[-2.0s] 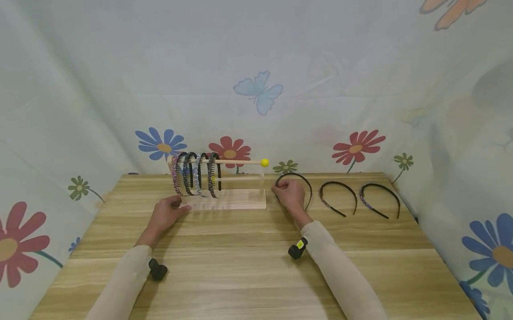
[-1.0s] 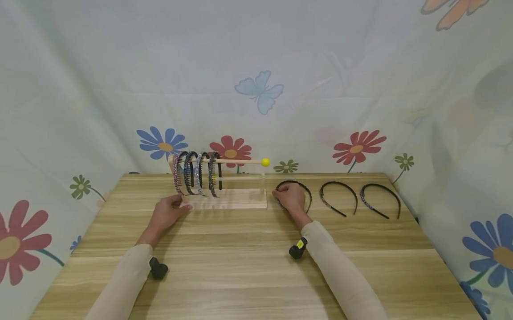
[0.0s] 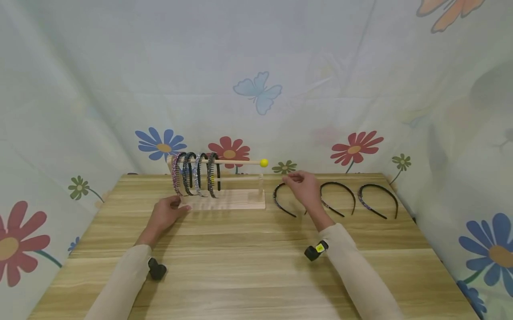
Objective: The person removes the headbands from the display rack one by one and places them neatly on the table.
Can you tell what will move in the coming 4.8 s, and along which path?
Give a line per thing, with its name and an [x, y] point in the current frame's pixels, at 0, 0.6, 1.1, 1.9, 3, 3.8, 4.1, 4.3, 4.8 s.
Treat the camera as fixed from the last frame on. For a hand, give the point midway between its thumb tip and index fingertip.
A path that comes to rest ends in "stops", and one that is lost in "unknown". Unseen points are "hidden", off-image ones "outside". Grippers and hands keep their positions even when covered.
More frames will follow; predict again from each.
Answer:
black toothed headband: [213, 175] [213, 175] [213, 175] [213, 175] [214, 174] [227, 160] [232, 157] [236, 154] [251, 152]
right hand: [279, 176] [265, 170] [236, 175] [210, 180] [208, 181] [221, 170] [226, 167] [229, 164] [243, 162]

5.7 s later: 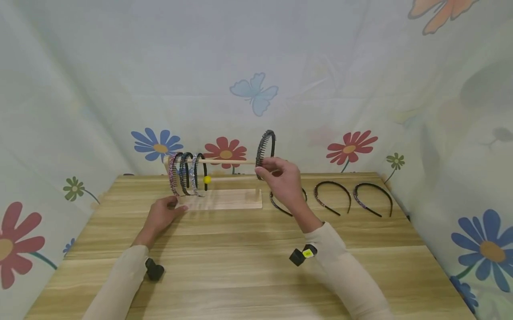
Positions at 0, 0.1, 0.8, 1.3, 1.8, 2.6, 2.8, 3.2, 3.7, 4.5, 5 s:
black toothed headband: [265, 154] [267, 156] [266, 174] [264, 195] [261, 209] [253, 227] [252, 230] [250, 233] [250, 235] stops
right hand: [253, 165] [254, 167] [249, 182] [243, 196] [237, 208] [228, 226] [227, 229] [226, 231] [226, 231] [227, 231] [227, 220]

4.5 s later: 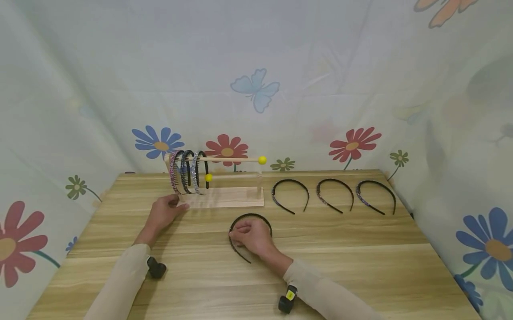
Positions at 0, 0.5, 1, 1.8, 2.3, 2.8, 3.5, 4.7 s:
silver-blue beaded headband: [202, 172] [202, 172] [202, 172] [202, 172] [202, 172] [202, 172] [205, 167] [224, 155]
right hand: [228, 229] [229, 219] [221, 201] [200, 180] [193, 178] [192, 178] [200, 175] [219, 164]

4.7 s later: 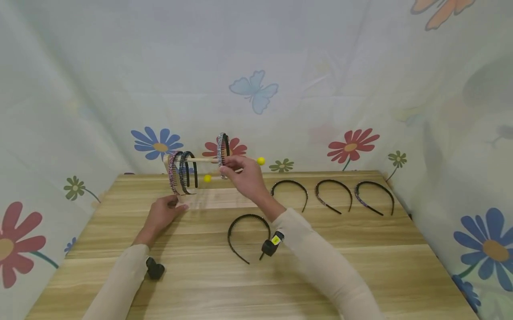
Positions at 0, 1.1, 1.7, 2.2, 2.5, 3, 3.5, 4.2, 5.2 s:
silver-blue beaded headband: [223, 156] [252, 147] [271, 150] [291, 158] [308, 162] [336, 176] [366, 199] [394, 224] [401, 238]
right hand: [217, 165] [244, 157] [260, 159] [278, 167] [293, 170] [320, 180] [341, 196] [364, 215] [372, 230]

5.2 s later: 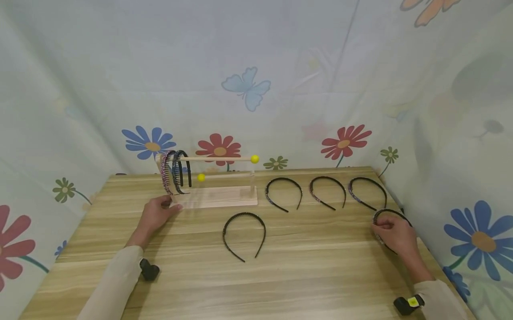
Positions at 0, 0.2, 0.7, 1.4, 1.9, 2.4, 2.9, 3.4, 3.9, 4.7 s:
right hand: [365, 225] [365, 225] [364, 224] [341, 193] [310, 181] [274, 172] [236, 169] [208, 170] [182, 175] [172, 181]

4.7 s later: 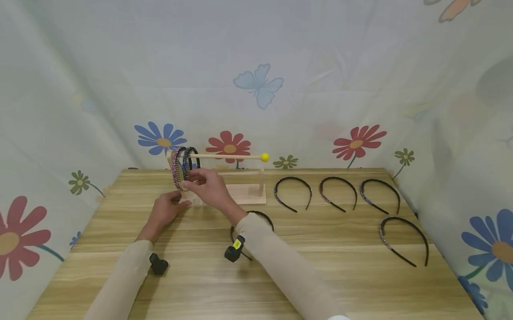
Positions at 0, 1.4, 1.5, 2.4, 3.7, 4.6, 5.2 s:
dark blue beaded headband: [192, 167] [192, 161] [192, 159] [211, 148] [254, 144] [285, 148] [311, 164]
right hand: [182, 178] [185, 173] [186, 171] [204, 159] [246, 149] [270, 157] [292, 168]

